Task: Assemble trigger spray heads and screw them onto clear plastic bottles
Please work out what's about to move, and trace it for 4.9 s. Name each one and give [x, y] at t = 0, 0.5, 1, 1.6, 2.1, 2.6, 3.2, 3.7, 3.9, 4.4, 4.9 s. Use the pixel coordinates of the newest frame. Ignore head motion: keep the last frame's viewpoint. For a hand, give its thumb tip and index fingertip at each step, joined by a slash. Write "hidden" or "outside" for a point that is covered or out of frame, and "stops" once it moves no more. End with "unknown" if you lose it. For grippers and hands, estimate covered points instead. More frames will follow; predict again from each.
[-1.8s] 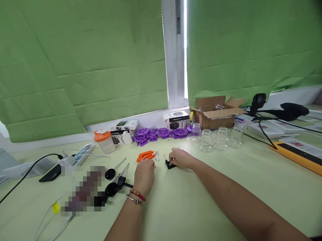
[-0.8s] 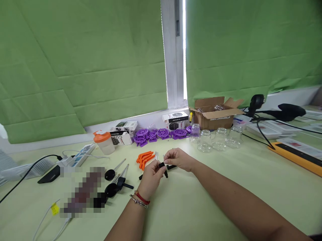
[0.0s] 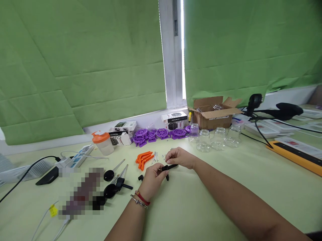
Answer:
black plastic nozzle piece: [167, 174] [167, 174] [167, 175] [167, 175] [166, 175] [167, 175] [167, 174] [166, 174] [166, 174] [158, 172] [156, 182]
small metal spring: hidden [174, 150] [174, 152] [172, 149] [165, 157] [165, 162] [166, 163] hidden hidden hidden hidden
left hand: [169, 172]/[168, 173] [169, 172]/[168, 173] [169, 173]/[168, 173] [169, 174]/[168, 173] [168, 174]/[167, 174] [168, 173]/[168, 173] [168, 174]/[168, 173] [169, 173]/[168, 173] [169, 172]/[168, 174] [160, 168]/[160, 164] [158, 173]/[159, 173]
right hand: [168, 163]/[167, 161] [179, 150]/[177, 149] [179, 154]/[174, 153] [176, 153]/[171, 149] [167, 162]/[166, 155] [166, 164]/[166, 161] [169, 164]/[168, 163] [168, 171]/[167, 172] [169, 172]/[167, 172] [169, 160]/[168, 160] [173, 155]/[173, 155]

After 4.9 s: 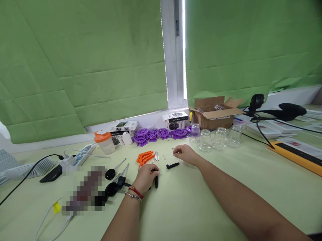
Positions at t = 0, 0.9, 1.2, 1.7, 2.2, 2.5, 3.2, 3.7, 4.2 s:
black plastic nozzle piece: [173, 165] [163, 166] [160, 169] [161, 171] stops
small metal spring: [176, 149] [176, 149] [176, 149] [176, 149] [176, 149] [176, 149] [175, 150] [174, 153] [169, 155]
left hand: [159, 172]/[160, 173] [165, 169]/[165, 164] [167, 170]/[165, 170] [166, 173]/[166, 174] [167, 171]/[166, 174] [167, 171]/[165, 173] [168, 171]/[166, 174] stops
right hand: [174, 155]/[174, 154] [168, 170]/[165, 168] [170, 158]/[167, 157] [167, 159]/[165, 160] [169, 158]/[167, 160] [164, 165]/[161, 166] [177, 150]/[174, 147] [177, 154]/[172, 154] [171, 157]/[169, 155]

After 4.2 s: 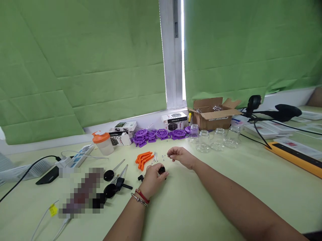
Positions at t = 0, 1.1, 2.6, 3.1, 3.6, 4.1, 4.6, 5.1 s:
black plastic nozzle piece: [162, 171] [162, 171] [166, 175] [161, 177] [161, 178] [157, 174] [153, 175] hidden
small metal spring: [169, 156] [164, 163] hidden hidden hidden hidden hidden hidden
left hand: [169, 173]/[166, 175] [169, 172]/[167, 173] [161, 170]/[159, 167] [154, 168]/[153, 172] [156, 171]/[157, 173] [162, 175]/[160, 172] [159, 176]/[155, 174] [158, 175]/[154, 174]
right hand: [170, 158]/[168, 155] [165, 162]/[164, 156] [164, 170]/[165, 169] [160, 168]/[161, 169] [160, 170]/[160, 170] [159, 179]/[159, 173] stops

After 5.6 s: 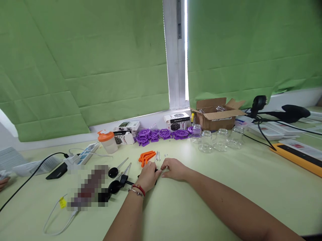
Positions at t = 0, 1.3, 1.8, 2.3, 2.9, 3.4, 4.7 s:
black sprayer body with dip tube: [113, 173] hidden [118, 169] [131, 153] [130, 156] [148, 158] [153, 161]
orange trigger lever: hidden hidden hidden hidden [146, 156] [163, 143] [160, 153]
left hand: [160, 170]/[157, 171] [125, 168]/[118, 168] [125, 169]/[121, 169] [140, 153]/[127, 146] [139, 152]/[131, 152] [154, 159]/[149, 154] [160, 167]/[156, 153]
right hand: [163, 177]/[162, 171] [163, 171]/[162, 169] [163, 169]/[162, 168] [158, 158]/[154, 157] [150, 156]/[150, 159] [167, 148]/[169, 146] [165, 155]/[164, 154]

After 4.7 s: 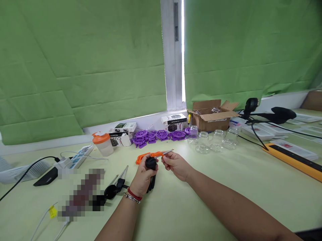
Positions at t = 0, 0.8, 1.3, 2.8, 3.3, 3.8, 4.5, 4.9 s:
black sprayer body with dip tube: [151, 163] [156, 169] [135, 160] [139, 160] [139, 159] [158, 165] [175, 169] [173, 171]
orange trigger lever: [158, 155] [158, 163] [136, 155] [137, 156] [138, 156] [161, 159] [179, 165] [178, 168]
small metal piston: hidden hidden [155, 159] hidden hidden [163, 153] [174, 158] [171, 163]
left hand: [158, 170]/[154, 155] [155, 163]/[158, 158] [133, 155]/[136, 154] [131, 154]/[138, 151] [131, 154]/[137, 150] [152, 157]/[159, 154] [173, 159]/[178, 161] [170, 161]/[175, 164]
right hand: [163, 157]/[162, 156] [163, 167]/[160, 162] [168, 157]/[167, 154] [153, 169]/[154, 170] [155, 163]/[154, 165] [165, 150]/[165, 149] [175, 156]/[175, 155] [170, 160]/[172, 158]

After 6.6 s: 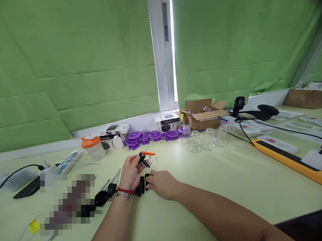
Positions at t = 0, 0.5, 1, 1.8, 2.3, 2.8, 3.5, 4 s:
black plastic nozzle piece: [147, 181] [156, 170] [156, 167] [158, 164] stops
left hand: [141, 155]/[136, 157] [142, 156]/[138, 157] [144, 157]/[140, 158] [146, 157]/[143, 156] stops
right hand: [147, 186]/[148, 184] [158, 173]/[155, 170] [157, 172]/[155, 168] [159, 168]/[158, 165] [157, 168]/[158, 165] stops

